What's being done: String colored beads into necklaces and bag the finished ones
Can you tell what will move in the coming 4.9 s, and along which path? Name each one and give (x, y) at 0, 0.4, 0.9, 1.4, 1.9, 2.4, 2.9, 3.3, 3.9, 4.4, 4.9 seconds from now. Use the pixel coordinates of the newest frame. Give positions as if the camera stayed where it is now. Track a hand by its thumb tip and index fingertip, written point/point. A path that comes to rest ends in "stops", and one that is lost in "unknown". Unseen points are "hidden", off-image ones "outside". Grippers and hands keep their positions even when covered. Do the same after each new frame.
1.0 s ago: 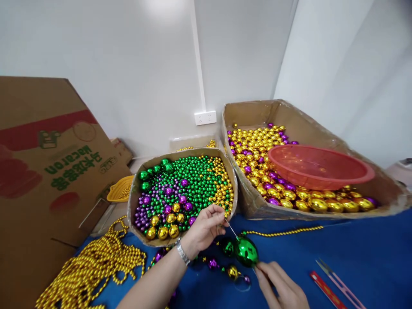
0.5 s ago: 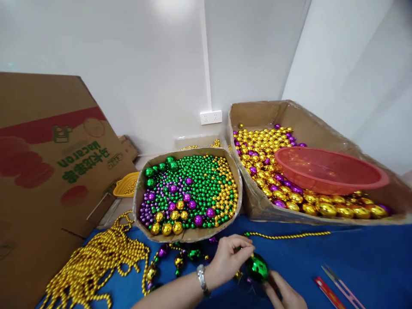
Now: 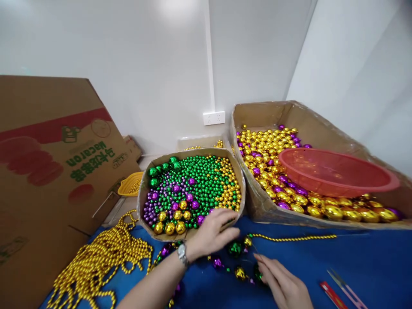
large purple bead: (216, 214) (219, 215) (221, 219) (220, 221) (227, 226) (236, 222) (236, 223) (258, 248) (260, 250) (258, 251) (263, 250)
small green bead: hidden hidden hidden hidden hidden hidden hidden hidden hidden (231, 215) (242, 224)
long beading needle: (251, 250) (249, 238) (243, 239) (244, 242) (246, 246) (252, 240) (250, 242) (247, 232) (248, 234) (244, 233) (251, 237)
left hand: (238, 229)/(240, 217) (222, 220)/(225, 208) (221, 221)/(223, 211) (222, 223)/(226, 212) (233, 234)/(234, 218) (220, 193)/(222, 194) (239, 228)/(237, 218) (226, 213)/(227, 207) (217, 194)/(220, 193) (229, 213)/(232, 210) (247, 226)/(246, 219)
right hand: (263, 268)/(253, 255) (265, 264)/(256, 257) (265, 268)/(255, 256) (269, 272)/(259, 257) (268, 273)/(258, 257) (269, 266)/(260, 254) (266, 268)/(257, 256) (270, 269)/(262, 256) (270, 270)/(262, 259) (270, 270)/(260, 258) (277, 269)/(268, 258)

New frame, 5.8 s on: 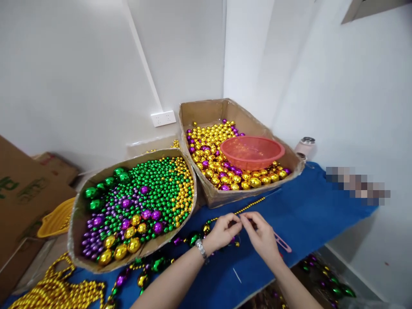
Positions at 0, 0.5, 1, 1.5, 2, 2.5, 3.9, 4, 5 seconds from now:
green, purple and gold bead necklace: (193, 240) (206, 250) (212, 245) (217, 239) (213, 241) (208, 242) (196, 263) (195, 268) (222, 258)
large green bead: (212, 255) (208, 253) (221, 244) (229, 244) (226, 246) (224, 250) (212, 266) (211, 271) hidden
large purple bead: (223, 236) (213, 239) (236, 233) (234, 226) (229, 228) (225, 232) (212, 245) (211, 250) hidden
small green bead: (232, 224) (237, 227) (244, 231) hidden hidden hidden hidden hidden hidden
long beading needle: (272, 209) (305, 200) (300, 216) (299, 218) (304, 217) stops
left hand: (243, 223)/(243, 227) (234, 226)/(232, 232) (233, 202)/(233, 206) (228, 189)/(227, 195) (225, 191)/(221, 197) (223, 197)/(220, 203) (235, 214)/(231, 220) (238, 210)/(234, 218) (241, 242)/(241, 239)
right hand: (245, 215)/(244, 216) (324, 195)/(320, 196) (314, 207)/(313, 208) (303, 202)/(307, 201) (266, 197)/(266, 192) (267, 197)/(268, 193) (255, 182)/(251, 193) (240, 167)/(239, 177) (161, 234)/(163, 236)

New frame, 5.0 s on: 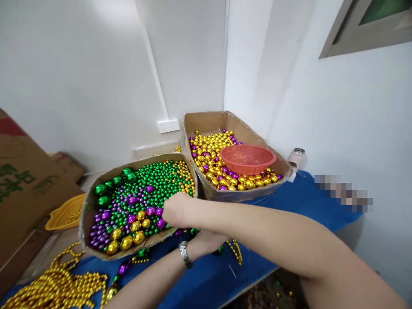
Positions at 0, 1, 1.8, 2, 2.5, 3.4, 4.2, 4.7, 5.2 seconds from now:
green, purple and gold bead necklace: (219, 247) (208, 233) (207, 238) (208, 240) (199, 247) (187, 241) (183, 246) (167, 229) (173, 253)
large green bead: hidden hidden hidden hidden (209, 247) (199, 228) (192, 223) (172, 195) hidden
large purple bead: hidden hidden hidden hidden hidden hidden (199, 207) (174, 181) hidden
left hand: (236, 229)/(236, 230) (208, 222)/(221, 218) (211, 221)/(216, 216) (208, 226)/(220, 220) (196, 225)/(198, 227) (192, 206)/(192, 214) (197, 183)/(197, 189) (161, 152)/(157, 164) (184, 195)/(182, 204)
right hand: (168, 221)/(169, 223) (213, 216)/(208, 224) (221, 217)/(215, 218) (211, 222)/(205, 230) (213, 225)/(217, 235) (233, 196)/(236, 207) (214, 196)/(223, 202) (193, 170)/(212, 175) (201, 203)/(212, 206)

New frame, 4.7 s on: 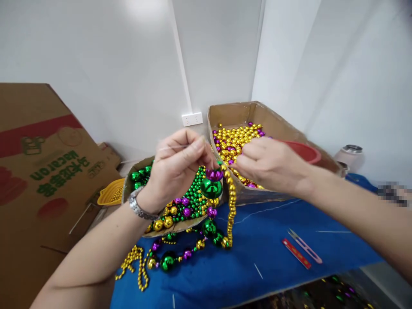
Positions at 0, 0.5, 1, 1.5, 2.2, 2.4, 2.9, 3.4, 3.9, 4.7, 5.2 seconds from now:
green, purple and gold bead necklace: (209, 221) (207, 244) (219, 246) (218, 241) (210, 239) (211, 244) (211, 248) (211, 246) (211, 245) (212, 249) (209, 243)
large green bead: (212, 187) hidden hidden hidden (225, 207) (226, 208) hidden hidden hidden hidden (234, 223)
large purple bead: (214, 173) hidden hidden hidden (218, 210) (221, 214) (221, 223) (220, 228) (219, 226) (218, 223) (225, 224)
small green bead: (220, 162) hidden hidden hidden hidden hidden hidden hidden hidden hidden (219, 225)
left hand: (208, 142)/(202, 155) (220, 189)/(217, 198) (239, 187)/(236, 196) (231, 193)/(226, 201) (218, 200)/(214, 208) (220, 209)/(217, 217) (215, 219)/(215, 227) (213, 222)/(214, 221) (211, 222)/(212, 227) (217, 226)/(221, 221) (193, 213)/(193, 221)
right hand: (232, 164)/(251, 170) (233, 198)/(244, 203) (246, 204)/(253, 214) (241, 211)/(235, 199) (227, 255)/(217, 248) (234, 230)/(226, 226) (229, 210)/(228, 214) (222, 215)/(222, 220) (217, 214)/(219, 220) (220, 218)/(224, 229) (246, 202)/(242, 209)

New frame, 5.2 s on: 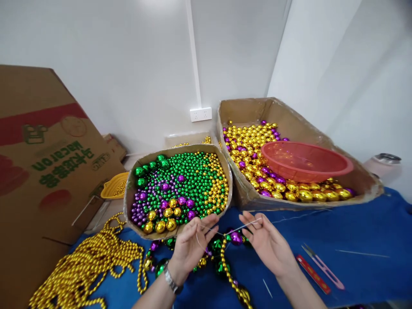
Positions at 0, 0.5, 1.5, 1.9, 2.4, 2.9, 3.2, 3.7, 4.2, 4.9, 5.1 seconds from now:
green, purple and gold bead necklace: (218, 259) (219, 262) (222, 260) (221, 259) (221, 260) (219, 262) (220, 262) (223, 265) (223, 266) (240, 272) (251, 276)
large green bead: (247, 238) (239, 222) (246, 224) (246, 224) (246, 224) (245, 225) (245, 225) (248, 228) (247, 225) (261, 232) (262, 232)
large purple bead: (236, 238) (230, 232) (232, 233) (233, 234) (234, 232) (234, 231) (235, 234) (241, 233) (244, 236) hidden hidden
small green bead: (229, 238) (226, 240) hidden hidden hidden hidden (228, 241) (236, 238) (239, 241) hidden hidden
left hand: (200, 222)/(199, 230) (204, 220)/(206, 230) (227, 219)/(231, 228) (227, 221)/(230, 230) (226, 219)/(230, 227) (224, 224)/(228, 230) (219, 226)/(219, 235) (212, 222)/(212, 233) (220, 225)/(223, 238) (255, 248)/(262, 238) (250, 257)/(266, 257)
right hand: (261, 214)/(255, 221) (263, 226)/(264, 235) (233, 232)/(231, 238) (235, 227)/(230, 224) (231, 235)/(228, 233) (233, 235)/(234, 244) (250, 228)/(247, 241) (274, 222)/(271, 230) (248, 235)/(246, 232) (281, 213)/(272, 223) (291, 218)/(279, 226)

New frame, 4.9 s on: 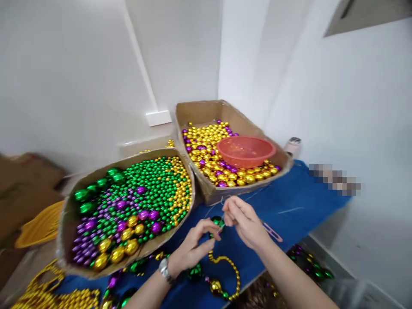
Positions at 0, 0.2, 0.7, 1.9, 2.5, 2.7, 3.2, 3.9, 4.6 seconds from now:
green, purple and gold bead necklace: (201, 269) (213, 267) (211, 265) (200, 270) (202, 266) (200, 267) (198, 272) (196, 273) (158, 271)
large green bead: (217, 223) (220, 222) (215, 220) (219, 225) (217, 219) (219, 222) (219, 225) (207, 215) (176, 190)
small green bead: hidden hidden hidden (213, 232) (210, 226) (215, 229) (216, 232) (216, 226) (202, 107)
pink thread snips: (272, 233) (272, 233) (267, 225) (240, 224) (273, 229) stops
red lighter: (265, 241) (265, 241) (265, 241) hidden (257, 233) (242, 232) (230, 230) (246, 224) hidden
left hand: (214, 240)/(220, 228) (213, 250)/(225, 244) (216, 239)/(231, 234) (211, 237)/(221, 220) (212, 231)/(215, 211) (216, 234)/(219, 212) (218, 238)/(222, 214) (217, 230)/(222, 206) unknown
right hand: (228, 201)/(224, 211) (239, 203)/(233, 212) (264, 226)/(264, 224) (242, 225)/(237, 223) (256, 234)/(254, 232) (240, 234)/(235, 231) (224, 228)/(231, 230) (241, 225)/(241, 221) (216, 224)/(209, 196)

